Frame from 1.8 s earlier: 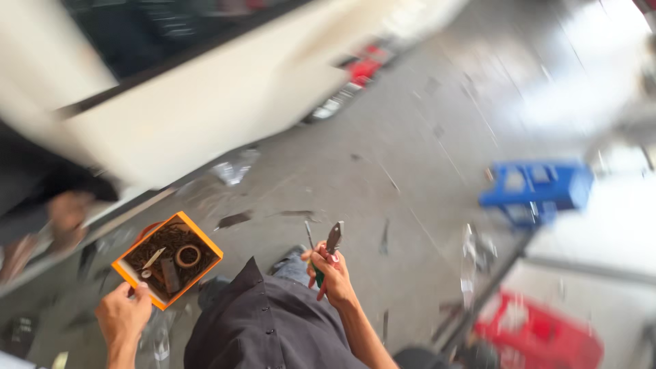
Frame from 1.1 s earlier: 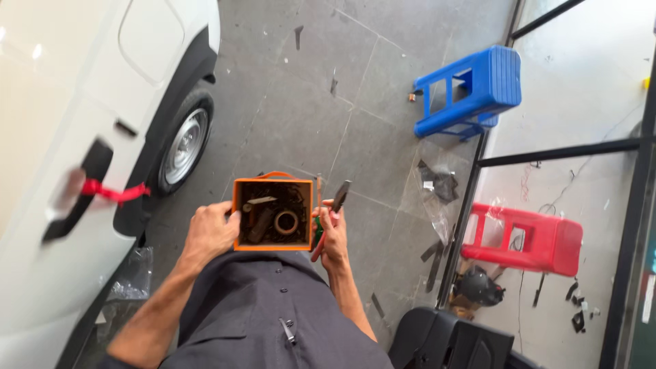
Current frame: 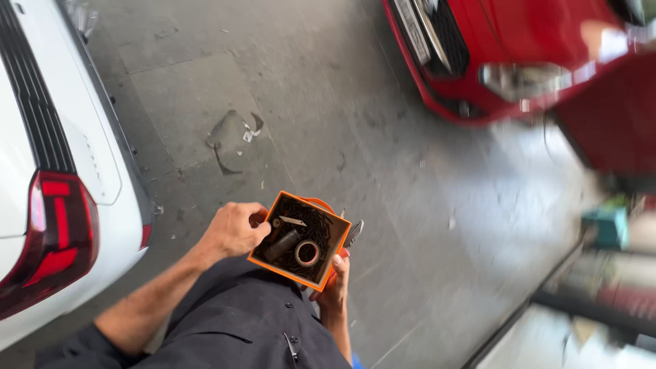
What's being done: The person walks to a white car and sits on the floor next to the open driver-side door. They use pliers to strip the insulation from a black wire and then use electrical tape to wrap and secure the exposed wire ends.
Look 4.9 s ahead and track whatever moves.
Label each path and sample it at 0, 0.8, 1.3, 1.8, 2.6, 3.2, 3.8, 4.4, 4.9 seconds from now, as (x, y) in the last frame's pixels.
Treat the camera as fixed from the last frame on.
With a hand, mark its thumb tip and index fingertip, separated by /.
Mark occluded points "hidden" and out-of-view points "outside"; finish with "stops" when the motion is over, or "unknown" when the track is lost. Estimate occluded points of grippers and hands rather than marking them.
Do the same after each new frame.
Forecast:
orange box of screws: (300, 240) outside outside outside outside hidden hidden hidden hidden
red pliers and green screwdriver: (348, 244) outside outside outside outside hidden hidden hidden hidden
small silver cutter blade: (292, 220) outside outside outside outside hidden hidden hidden hidden
left hand: (270, 221)/(270, 214) outside outside outside unknown
right hand: (338, 255)/(324, 235) outside outside outside unknown

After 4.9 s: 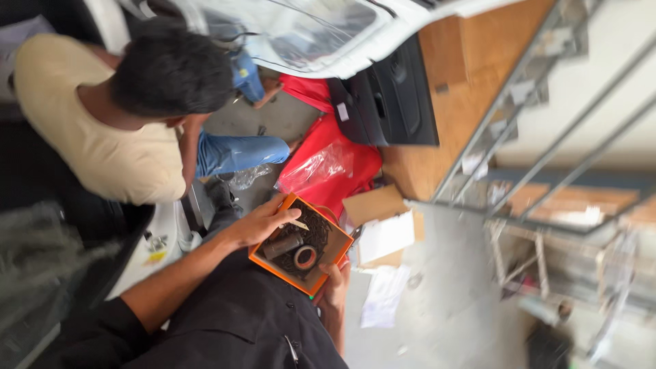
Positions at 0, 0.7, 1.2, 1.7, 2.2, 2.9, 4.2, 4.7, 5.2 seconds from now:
orange box of screws: (301, 245) (332, 269) (333, 271) (330, 275) (306, 293) (259, 268) (298, 134) (268, 119) (253, 132)
red pliers and green screwdriver: (348, 248) (369, 273) (373, 267) (371, 270) (362, 281) (314, 243) (324, 157) (291, 142) (267, 146)
small silver cutter blade: (298, 223) (325, 249) (323, 252) (321, 256) (296, 271) (242, 251) (296, 119) (269, 109) (255, 128)
left hand: (296, 215)/(300, 207) (339, 250)/(337, 241) (335, 260)/(333, 251) (335, 266)/(332, 251) (303, 287)/(302, 264) (237, 258)/(240, 241) (165, 132)/(153, 136) (182, 69)/(173, 61) (188, 102)/(185, 90)
right hand: (324, 266)/(324, 241) (363, 289)/(361, 267) (366, 291)/(359, 274) (364, 297)/(361, 274) (357, 330)/(354, 284) (306, 282)/(301, 247) (316, 141)/(318, 137) (292, 126)/(296, 127) (269, 135)/(277, 141)

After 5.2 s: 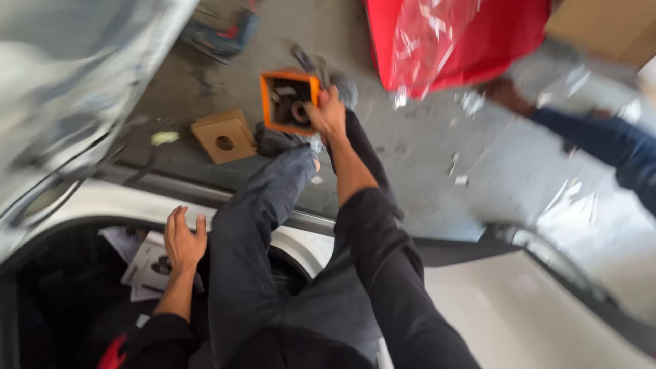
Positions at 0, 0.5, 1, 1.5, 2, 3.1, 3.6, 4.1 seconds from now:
orange box of screws: (290, 103) (283, 61) stops
red pliers and green screwdriver: (324, 90) (304, 47) (323, 33) (309, 14) (302, 23) (287, 68) stops
black taped wire with black connector: (115, 168) (115, 168) (115, 168) (115, 168) hidden (107, 191) (135, 191) (170, 217)
black wire with yellow-green connector: (142, 152) (142, 152) (142, 152) (142, 152) (142, 152) (119, 140) (116, 177) (116, 177)
small silver cutter blade: (285, 91) (274, 54) stops
left hand: (202, 217)/(185, 207) (206, 209)/(192, 197) (204, 207)/(189, 194) (206, 205)/(190, 193) (201, 208)/(186, 195) (136, 225)/(146, 208) (169, 223)/(163, 205) (190, 250)/(199, 236)
right hand: (308, 103)/(328, 88) (295, 60)/(306, 46) (321, 35)/(328, 22) (307, 42)/(324, 6) (299, 34)/(305, 15) (152, 148)/(161, 141) (145, 204)/(143, 191) (176, 222)/(180, 217)

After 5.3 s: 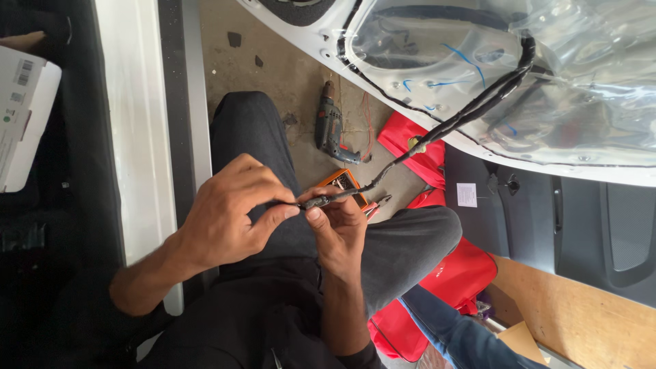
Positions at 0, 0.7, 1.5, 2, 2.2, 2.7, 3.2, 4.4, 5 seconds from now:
black taped wire with black connector: (354, 192) (349, 200) (298, 155) (328, 166) (337, 176) (335, 176) (331, 182) stops
small silver cutter blade: (339, 186) (339, 186) (339, 186) (353, 184) (360, 182) (383, 178) (351, 229) (306, 213) (370, 207)
left hand: (297, 209)/(288, 202) (291, 241)/(264, 234) (249, 191)/(246, 187) (278, 192)/(278, 203) (279, 201)/(268, 210) (273, 207)/(269, 201) (259, 225)/(254, 229) (260, 244)/(240, 241) (254, 235)/(243, 236)
right hand: (309, 210)/(317, 193) (301, 235)/(308, 212) (364, 186)/(366, 180) (337, 185)/(339, 181) (338, 182)/(338, 181) (374, 185)/(383, 170) (337, 241)/(342, 231) (300, 225)/(290, 218) (383, 194)/(369, 200)

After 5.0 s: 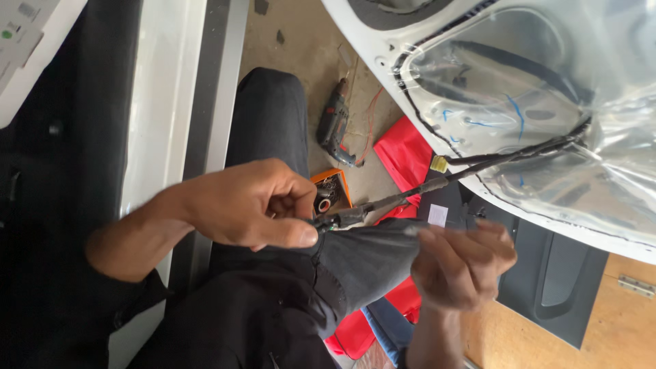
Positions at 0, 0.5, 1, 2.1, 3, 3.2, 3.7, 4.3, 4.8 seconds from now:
black taped wire with black connector: (390, 201) (396, 209) (404, 205) (378, 216) stops
small silver cutter blade: (415, 231) (359, 236) (390, 244) (364, 238) (382, 258) (386, 253) (381, 258) (333, 243) (334, 244)
left hand: (311, 242)/(291, 238) (315, 246)/(308, 250) (336, 225)/(351, 199) (326, 263)/(310, 243) (325, 262)/(314, 248) (322, 260)/(311, 242) (323, 253)/(317, 236) (317, 250)/(315, 233) (317, 250)/(318, 231)
right hand: (434, 222)/(424, 227) (362, 246)/(368, 237) (375, 253)/(387, 243) (354, 249)/(367, 237) (376, 259)/(382, 256) (372, 261)/(380, 261) (362, 274)/(376, 260) (335, 256)/(343, 242) (339, 257)/(344, 241)

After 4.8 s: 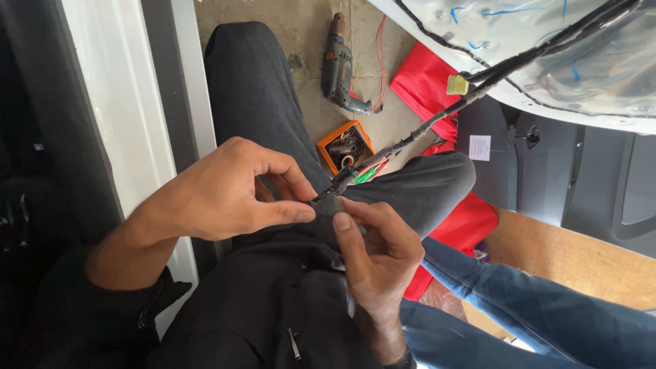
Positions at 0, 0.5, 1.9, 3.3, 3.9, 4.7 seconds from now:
small silver cutter blade: (333, 205) (330, 191) (352, 205) (354, 187) (334, 187) (326, 193)
left hand: (309, 216)/(312, 195) (306, 216)/(298, 199) (301, 195)/(310, 174) (309, 224)/(309, 200) (308, 220)/(302, 200) (307, 215)/(304, 197)
right hand: (342, 218)/(345, 200) (333, 201)/(335, 191) (345, 216)/(350, 205) (354, 198)/(359, 186) (334, 196)/(338, 182) (326, 202)/(329, 192)

